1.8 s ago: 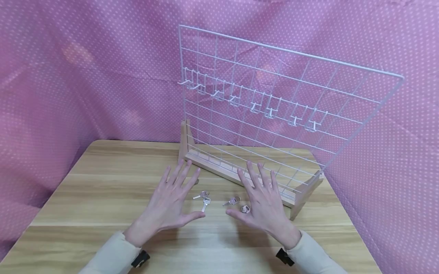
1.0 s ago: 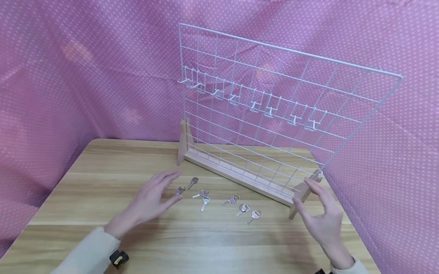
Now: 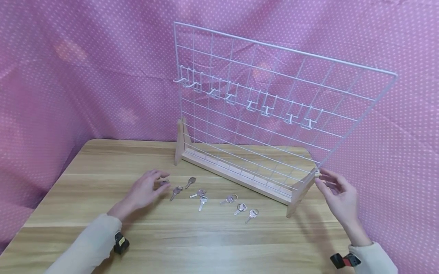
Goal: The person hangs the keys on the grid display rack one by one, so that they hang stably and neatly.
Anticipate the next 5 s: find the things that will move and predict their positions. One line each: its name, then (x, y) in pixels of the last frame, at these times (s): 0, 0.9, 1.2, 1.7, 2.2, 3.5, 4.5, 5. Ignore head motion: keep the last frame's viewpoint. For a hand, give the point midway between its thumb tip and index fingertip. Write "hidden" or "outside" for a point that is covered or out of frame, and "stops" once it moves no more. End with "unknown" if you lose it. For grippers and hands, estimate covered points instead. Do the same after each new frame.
small metal key with ring: (163, 183) hidden hidden (163, 185) (174, 171) (175, 92) (179, 92) (179, 92)
left hand: (167, 179) (165, 178) (165, 180) (164, 179) (170, 166) (171, 84) (171, 102) (174, 151)

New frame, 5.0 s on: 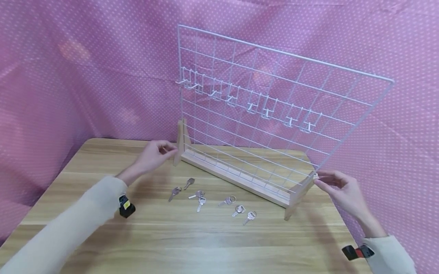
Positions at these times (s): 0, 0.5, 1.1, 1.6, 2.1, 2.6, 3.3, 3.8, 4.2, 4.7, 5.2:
small metal key with ring: (175, 193) (175, 193) (174, 193) (176, 185) (176, 157) (178, 123) (182, 94) (186, 97) (188, 97) (193, 99) (193, 99)
left hand: (174, 151) (174, 180) (176, 187) (174, 179) (172, 147) (174, 114) (180, 86) (184, 88) (183, 92) (180, 130) (184, 167)

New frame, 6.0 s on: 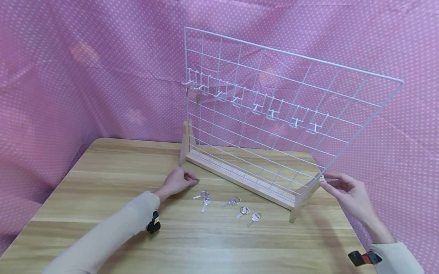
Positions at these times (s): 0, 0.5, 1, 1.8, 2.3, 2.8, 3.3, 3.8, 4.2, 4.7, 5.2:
small metal key with ring: (195, 183) (196, 183) (199, 182) (201, 183) (197, 158) (205, 133) (212, 111) (213, 110) (214, 107) stops
left hand: (193, 182) (194, 182) (193, 184) (194, 178) (193, 153) (200, 124) (208, 101) (209, 99) (209, 98) (202, 123) (203, 162)

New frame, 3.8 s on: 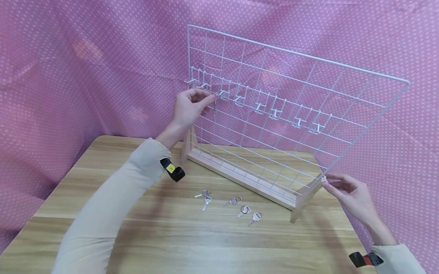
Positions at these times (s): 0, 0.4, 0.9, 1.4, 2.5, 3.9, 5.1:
small metal key with ring: (204, 193) (204, 193) (204, 193) (204, 193) (206, 193) (214, 168) (228, 115)
left hand: (212, 97) (212, 97) (204, 122) (204, 161) (205, 192) (210, 163) (225, 104)

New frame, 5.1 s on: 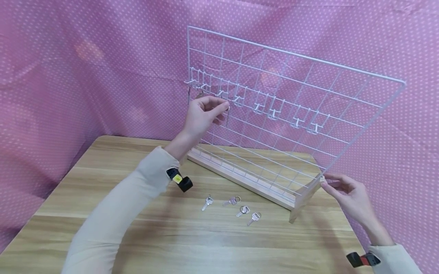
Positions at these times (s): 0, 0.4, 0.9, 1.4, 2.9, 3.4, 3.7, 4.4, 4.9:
small metal key with ring: (208, 202) (208, 202) (208, 202) (208, 202) (207, 202) (208, 187) (219, 165) (242, 134) (250, 120)
left hand: (225, 105) (227, 104) (215, 130) (197, 170) (206, 196) (207, 178) (215, 161) (240, 127) (248, 112)

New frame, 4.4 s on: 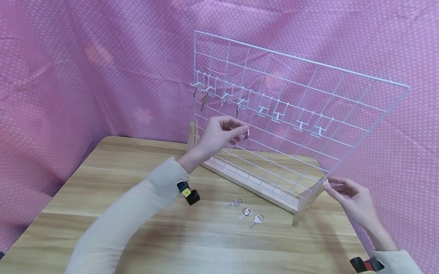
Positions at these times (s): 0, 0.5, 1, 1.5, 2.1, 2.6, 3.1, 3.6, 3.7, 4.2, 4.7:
small metal key with ring: (246, 136) (254, 123) (255, 123) stops
small metal key with ring: (236, 203) (236, 203) (236, 203) (236, 203) (236, 203) (236, 203) (236, 203) (237, 204) (237, 204) (242, 197) (256, 171)
left hand: (244, 128) (252, 114) (253, 114) (254, 116) (242, 157) (237, 189) (239, 199) (238, 202) (238, 202) (241, 190) (254, 164)

